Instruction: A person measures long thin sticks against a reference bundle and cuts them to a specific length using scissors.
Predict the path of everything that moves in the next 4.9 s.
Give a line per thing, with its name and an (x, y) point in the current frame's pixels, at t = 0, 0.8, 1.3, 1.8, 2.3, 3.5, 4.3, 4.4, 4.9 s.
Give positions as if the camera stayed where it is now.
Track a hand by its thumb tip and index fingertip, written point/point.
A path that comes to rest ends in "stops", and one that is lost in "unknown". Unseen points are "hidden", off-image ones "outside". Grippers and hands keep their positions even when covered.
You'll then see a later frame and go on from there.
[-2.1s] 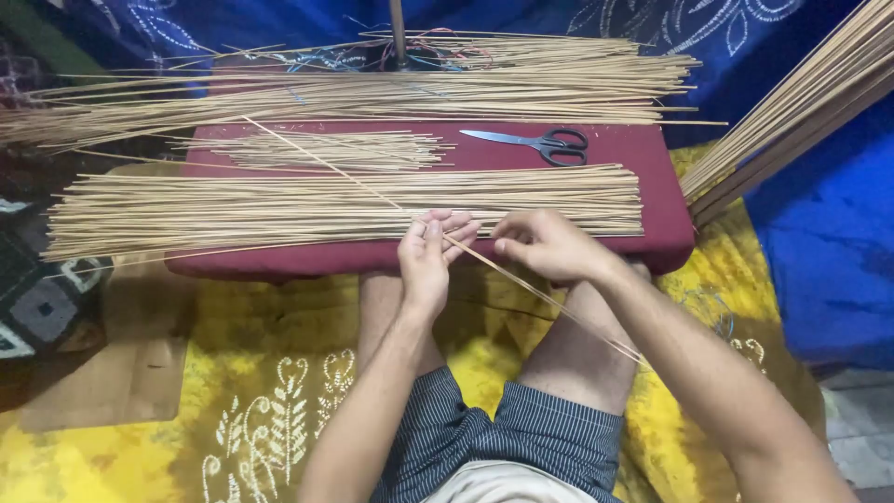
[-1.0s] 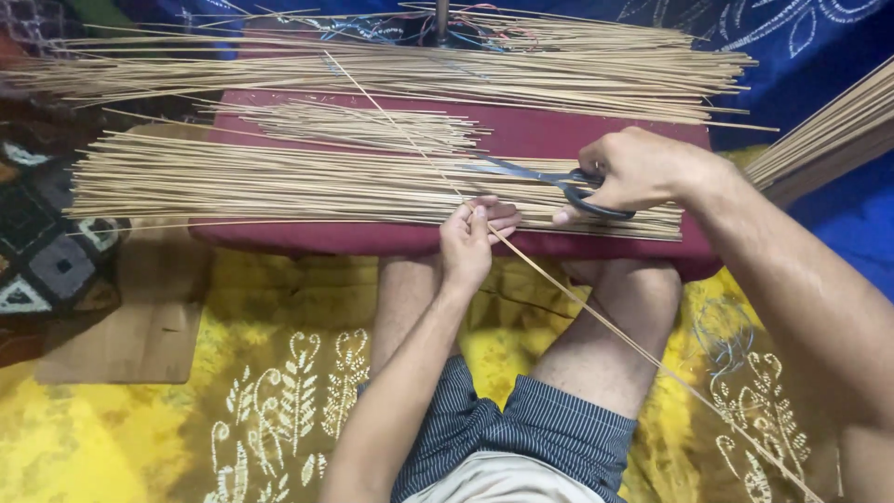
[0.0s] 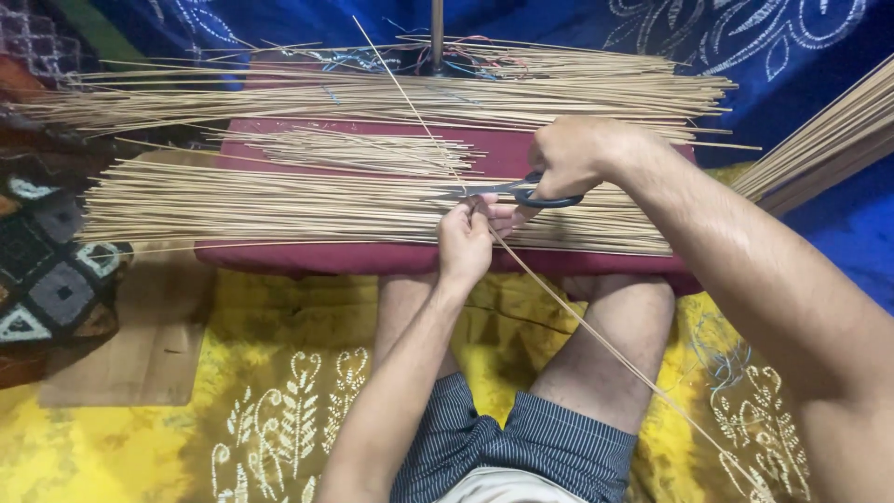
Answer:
black-handled scissors: (508, 190) (505, 186) (550, 137) (560, 149) stops
pair of long thin sticks: (576, 316) (577, 316) (615, 348) (604, 333) (606, 264) (521, 232) (383, 238) (392, 223) (412, 191)
left hand: (481, 206)/(497, 196) (473, 206)/(490, 198) (469, 202)/(480, 193) (447, 194)/(463, 185) (340, 166)/(351, 152) (464, 232)/(467, 226) (495, 237)/(499, 234) (493, 229)/(495, 229) (523, 187)/(522, 189)
right hand: (534, 206)/(558, 186) (531, 203)/(554, 177) (580, 153)/(584, 139) (577, 148)/(579, 140) (530, 235)/(535, 256) (560, 237)/(551, 237) (555, 242)/(549, 242) (567, 238)/(560, 237) (681, 205)/(680, 190)

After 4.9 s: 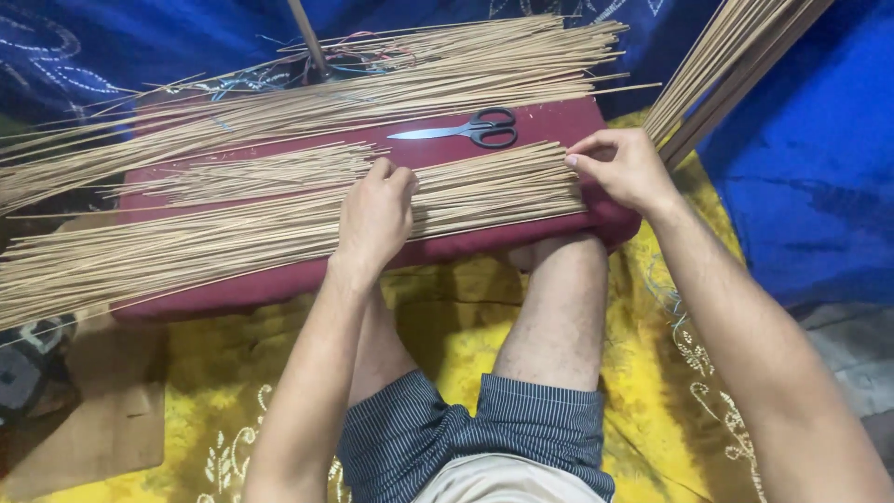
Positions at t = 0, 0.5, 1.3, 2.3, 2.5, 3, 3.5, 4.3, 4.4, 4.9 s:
left hand: (409, 187)/(410, 189) (426, 191)/(422, 187) (392, 229)/(394, 224) (286, 210)/(283, 199) (288, 208)/(280, 198) (307, 202)/(298, 193) (305, 207)/(303, 200) (240, 202)/(242, 203) (241, 203)/(242, 204) (230, 201)/(227, 198)
right hand: (574, 167)/(570, 153) (582, 173)/(582, 158) (462, 207)/(460, 193) (409, 173)/(412, 169) (412, 170)/(416, 166) (417, 183)/(420, 184) (387, 168)/(387, 166) (261, 194)/(256, 151) (256, 193)/(255, 154) (259, 195)/(257, 159)

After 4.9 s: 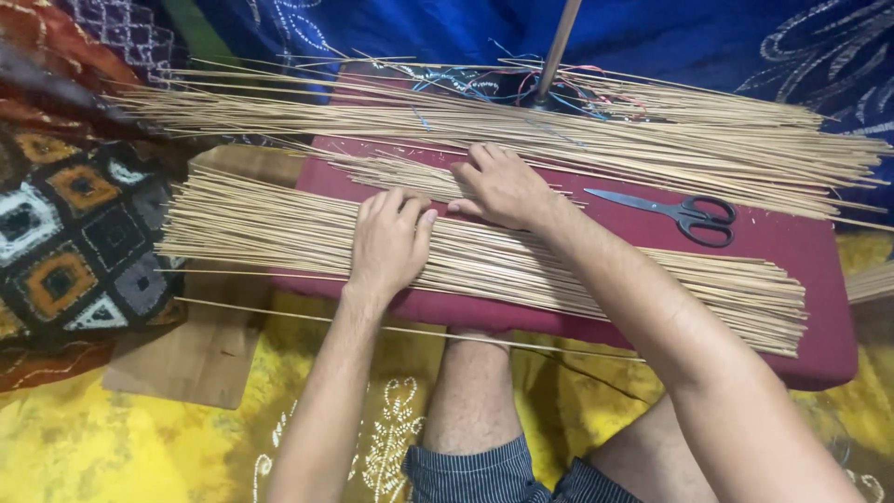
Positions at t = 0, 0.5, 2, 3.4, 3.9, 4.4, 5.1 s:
single thin stick: (412, 331) (412, 331) (493, 305) hidden hidden hidden hidden
left hand: (433, 213)/(427, 206) (505, 286)/(507, 275) (534, 314)/(530, 319) (570, 274)/(577, 258) (509, 257)/(511, 247) (520, 257)/(516, 248) (517, 255)/(518, 250)
right hand: (450, 209)/(461, 171) (564, 228)/(570, 197) (753, 351)/(749, 339) (843, 334)/(834, 316) (764, 287)/(759, 275) (594, 192)/(596, 187) (586, 172)/(587, 170)

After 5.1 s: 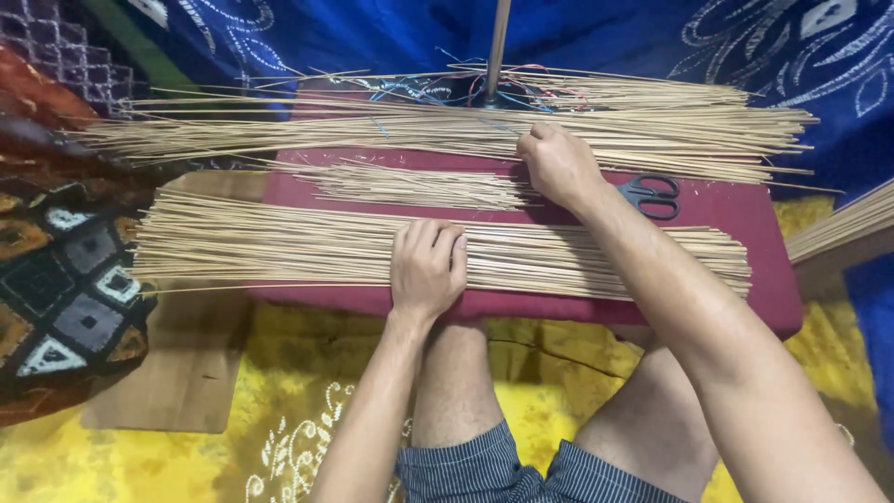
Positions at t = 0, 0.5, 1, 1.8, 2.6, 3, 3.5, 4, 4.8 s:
long thin stick with its matching reference stick: (482, 154) (490, 201) (417, 265) (433, 265) (444, 247) (455, 235) (455, 229) (457, 228) (456, 243)
left hand: (462, 236)/(463, 232) (474, 252)/(473, 244) (470, 267)/(469, 264) (510, 265)/(515, 263) (569, 253)/(571, 253) (568, 244)/(566, 243) (566, 242)/(564, 238) (566, 243)/(567, 239) (575, 255)/(579, 246)
right hand: (524, 156)/(525, 153) (550, 210)/(545, 210) (548, 259)/(550, 262) (687, 288)/(685, 283) (749, 269)/(741, 264) (758, 259)/(758, 251) (755, 256)/(753, 248) (754, 260)/(753, 251) (770, 254)/(769, 245)

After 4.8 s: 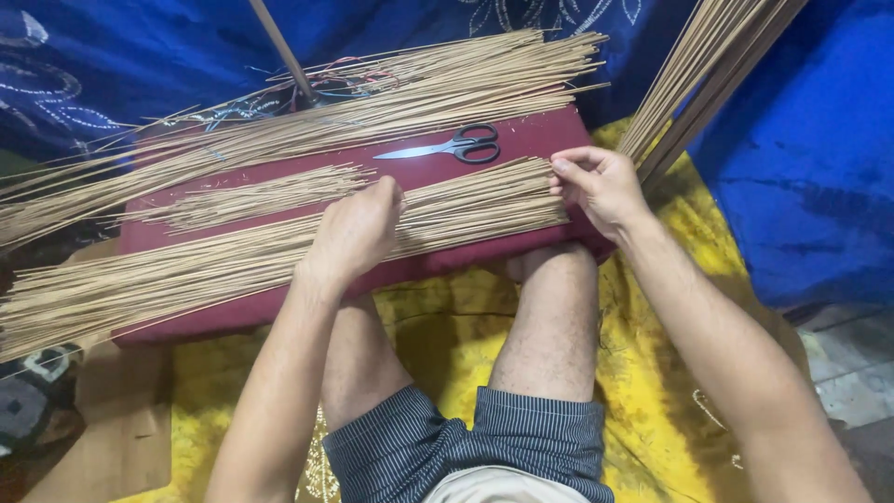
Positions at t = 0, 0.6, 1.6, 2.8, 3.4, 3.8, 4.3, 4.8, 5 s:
long thin stick with its matching reference stick: (272, 238) (281, 301) (262, 332) (397, 265) (497, 279) (515, 300) (489, 302) (459, 288) (450, 286)
left hand: (390, 216)/(393, 207) (400, 248)/(399, 261) (415, 278)/(418, 281) (332, 278)/(333, 279) (358, 287)/(358, 283) (386, 290)/(387, 292) (364, 284)/(361, 288) (321, 271)/(309, 268) (336, 249)/(336, 224)
right hand: (557, 163)/(556, 156) (548, 186)/(560, 162) (448, 273)/(442, 253) (508, 254)/(503, 249) (470, 288)/(465, 279) (429, 305)/(420, 294) (404, 293)/(399, 289) (413, 271)/(401, 277) (409, 270)/(395, 277)

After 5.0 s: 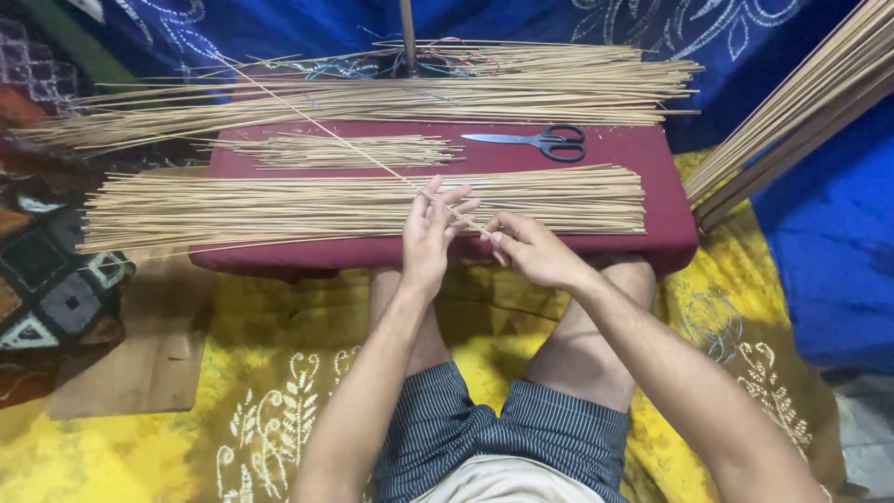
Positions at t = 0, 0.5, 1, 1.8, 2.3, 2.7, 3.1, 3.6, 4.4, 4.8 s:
black-handled scissors: (536, 141) (536, 141) (539, 136) (506, 184) (474, 193) (470, 194) (465, 193) (469, 193) (479, 179) (540, 129)
long thin stick with its matching reference stick: (538, 260) (520, 257) (525, 265) (552, 284) (548, 284) (549, 285) (552, 287) (589, 309) (609, 323) (597, 313)
left hand: (437, 202)/(437, 179) (436, 206)/(447, 197) (445, 212)/(456, 203) (445, 205)/(458, 197) stops
right hand: (501, 237)/(484, 241) (544, 132)/(544, 128) (570, 147)/(566, 138) (510, 213)/(551, 196) (491, 214)/(525, 195) (497, 209)/(519, 194) (493, 211)/(514, 191) (507, 205)/(519, 184) (509, 195)/(514, 170) (568, 153)/(571, 137)

